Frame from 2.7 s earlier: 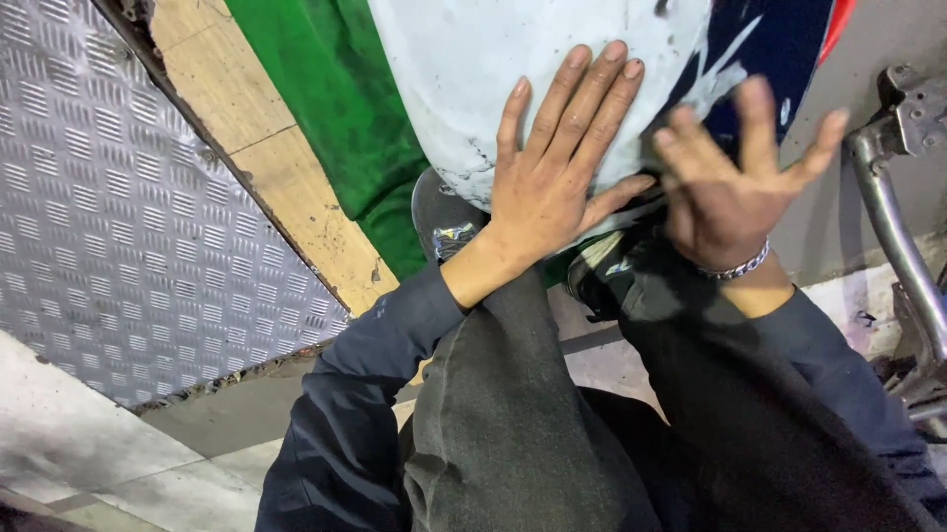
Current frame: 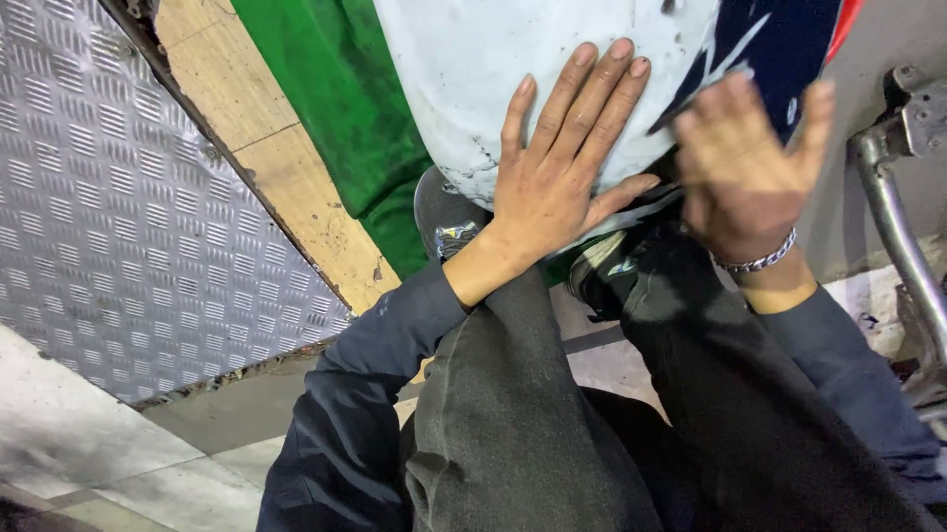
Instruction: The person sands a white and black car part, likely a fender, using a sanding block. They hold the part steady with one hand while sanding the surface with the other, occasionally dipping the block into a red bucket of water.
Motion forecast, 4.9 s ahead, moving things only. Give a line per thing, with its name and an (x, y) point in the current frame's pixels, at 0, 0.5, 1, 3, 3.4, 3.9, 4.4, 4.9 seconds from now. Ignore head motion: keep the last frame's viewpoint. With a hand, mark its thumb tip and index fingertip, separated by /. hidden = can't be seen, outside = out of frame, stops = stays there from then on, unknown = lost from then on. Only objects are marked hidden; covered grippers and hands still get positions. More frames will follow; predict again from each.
dark sanding block: (673, 130) (646, 149) hidden (676, 127) (671, 129) (665, 130) (640, 147) (659, 127)
left hand: (672, 169)/(641, 67) (642, 186)/(638, 71) (643, 166)/(637, 69) (661, 183)/(644, 69) (663, 177)/(643, 69) (670, 182)/(641, 68) (657, 179)/(638, 70) (658, 182)/(640, 68)
right hand: (773, 104)/(717, 83) (652, 163)/(636, 146) (634, 193)/(619, 161) (671, 152)/(679, 119) (673, 153)/(663, 125) (651, 158)/(645, 137) (649, 170)/(632, 147) (656, 150)/(652, 134)

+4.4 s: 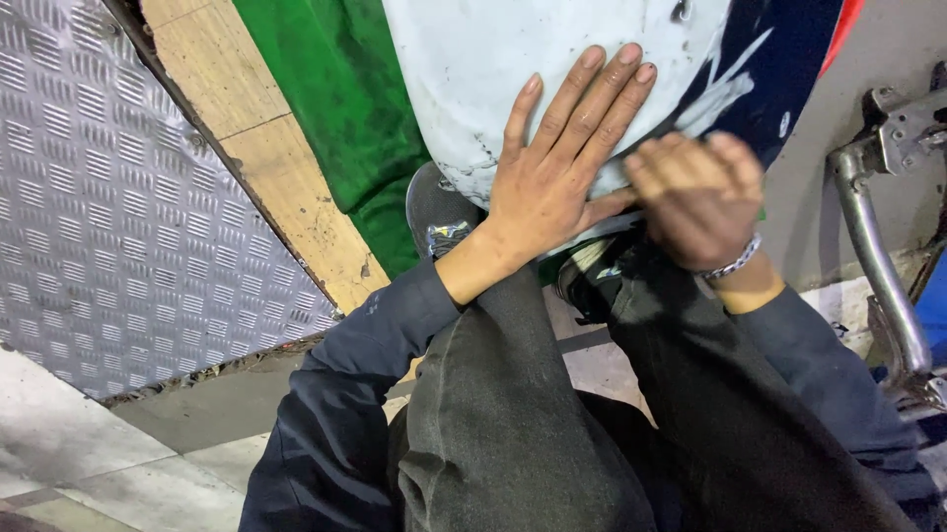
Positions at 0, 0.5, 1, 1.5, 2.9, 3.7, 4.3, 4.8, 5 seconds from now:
dark sanding block: (645, 154) (664, 135) (657, 145) (643, 150) (653, 144) (671, 129) (648, 146) (666, 131) (643, 150)
right hand: (653, 176)/(637, 153) (660, 157)/(657, 141) (649, 181)/(640, 156) (645, 189)/(628, 162) (663, 170)/(657, 143) (669, 150)/(667, 135) (656, 172)/(648, 147) (662, 158)/(653, 140) (655, 173)/(642, 152)

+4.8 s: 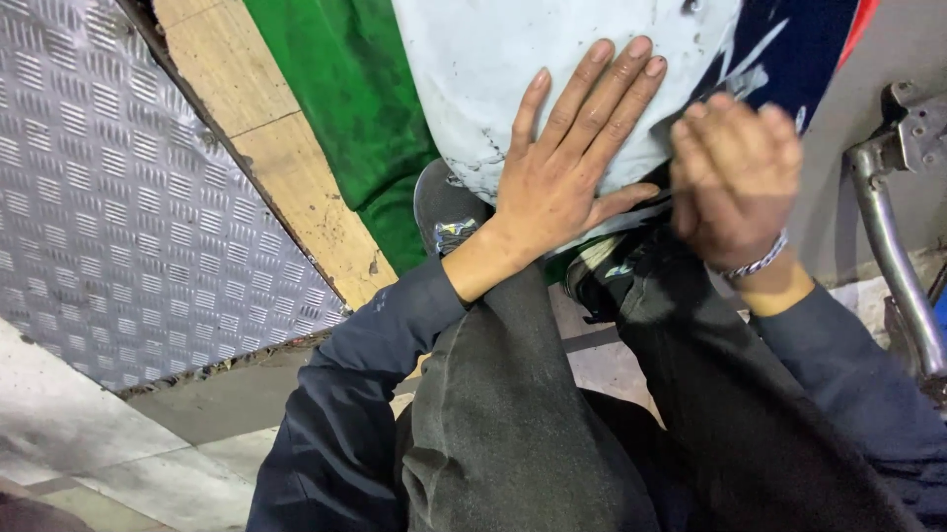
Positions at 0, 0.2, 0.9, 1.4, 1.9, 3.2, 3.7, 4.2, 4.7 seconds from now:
dark sanding block: (675, 127) (651, 146) (648, 146) (655, 143) (684, 119) (658, 147) (653, 30) (672, 81) (687, 122)
left hand: (674, 188)/(656, 72) (666, 185)/(657, 70) (649, 187)/(654, 71) (669, 190)/(655, 75) (665, 188)/(659, 72) (658, 188)/(653, 72) (670, 186)/(631, 77) stops
right hand: (670, 154)/(662, 136) (663, 169)/(650, 148) (649, 182)/(630, 157) (665, 157)/(659, 148) (698, 142)/(692, 118) (670, 166)/(659, 147) (666, 63)/(665, 17) (695, 37)/outside (703, 151)/(698, 113)

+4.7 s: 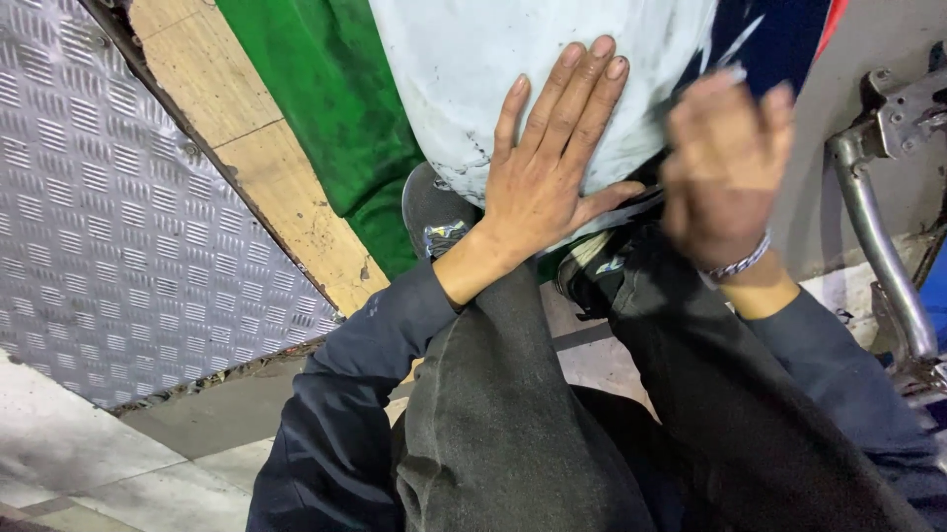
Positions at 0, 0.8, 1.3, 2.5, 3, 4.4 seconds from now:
dark sanding block: (669, 118) (700, 122) (715, 117) outside outside (755, 25)
white and black fender: (599, 89) (599, 88) (602, 86) (649, 28) outside outside
left hand: (656, 183)/(617, 72) (657, 182)/(619, 74) (659, 183)/(623, 70) (651, 197)/(608, 76) (600, 208)/(542, 100) (628, 193)/(612, 70)
right hand: (686, 146)/(679, 109) (701, 161)/(707, 112) (716, 148)/(734, 93) outside outside (723, 96)/(758, 26)

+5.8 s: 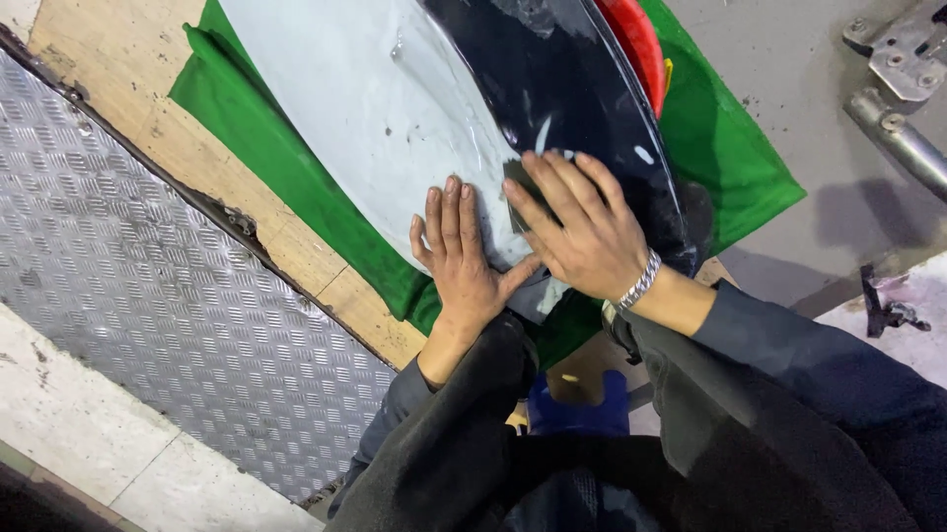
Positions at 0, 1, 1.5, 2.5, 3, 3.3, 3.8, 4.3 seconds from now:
dark sanding block: (521, 192) (526, 209) (521, 211) (522, 215) (510, 181) (509, 171) (502, 166) (502, 177)
white and black fender: (466, 118) (466, 121) (464, 119) (474, 118) (473, 115) (476, 119) (482, 124) (486, 130)
left hand: (549, 258)/(469, 190) (550, 252)/(468, 190) (547, 254)/(468, 192) (526, 249)/(533, 219) (515, 218)/(525, 173) (527, 211)/(531, 156) stops
right hand: (521, 227)/(502, 179) (529, 237)/(514, 184) (527, 241)/(500, 198) (542, 230)/(544, 167) (536, 230)/(545, 166) (536, 225)/(554, 146) (542, 236)/(571, 134) (542, 239)/(572, 134)

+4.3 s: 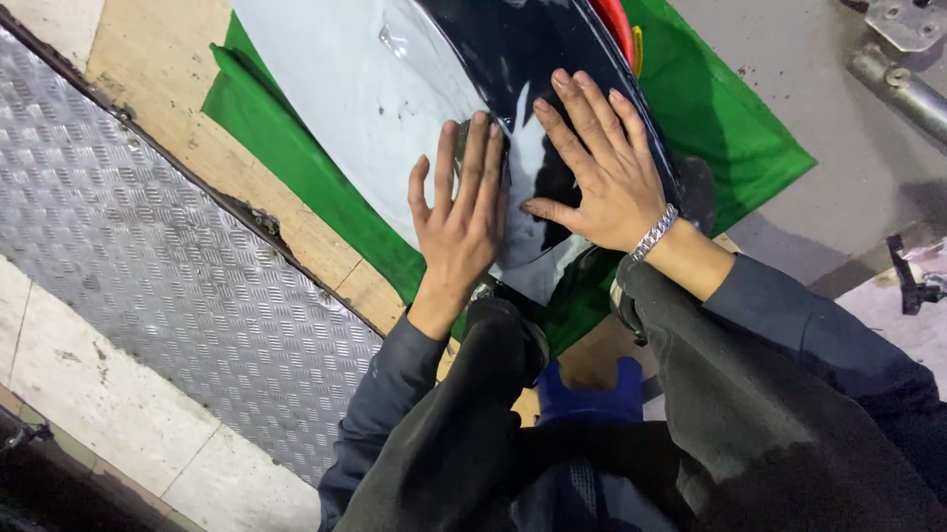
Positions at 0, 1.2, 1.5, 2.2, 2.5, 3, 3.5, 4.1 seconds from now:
dark sanding block: (471, 145) (471, 150) (467, 162) (471, 127) (475, 167) (473, 149) (475, 141) (471, 122)
left hand: (500, 177)/(497, 126) (498, 189)/(498, 139) (501, 198)/(502, 150) (492, 168)/(501, 114) (503, 200)/(509, 154) (502, 186)/(506, 138) (505, 171)/(509, 127) (502, 164)/(503, 110)

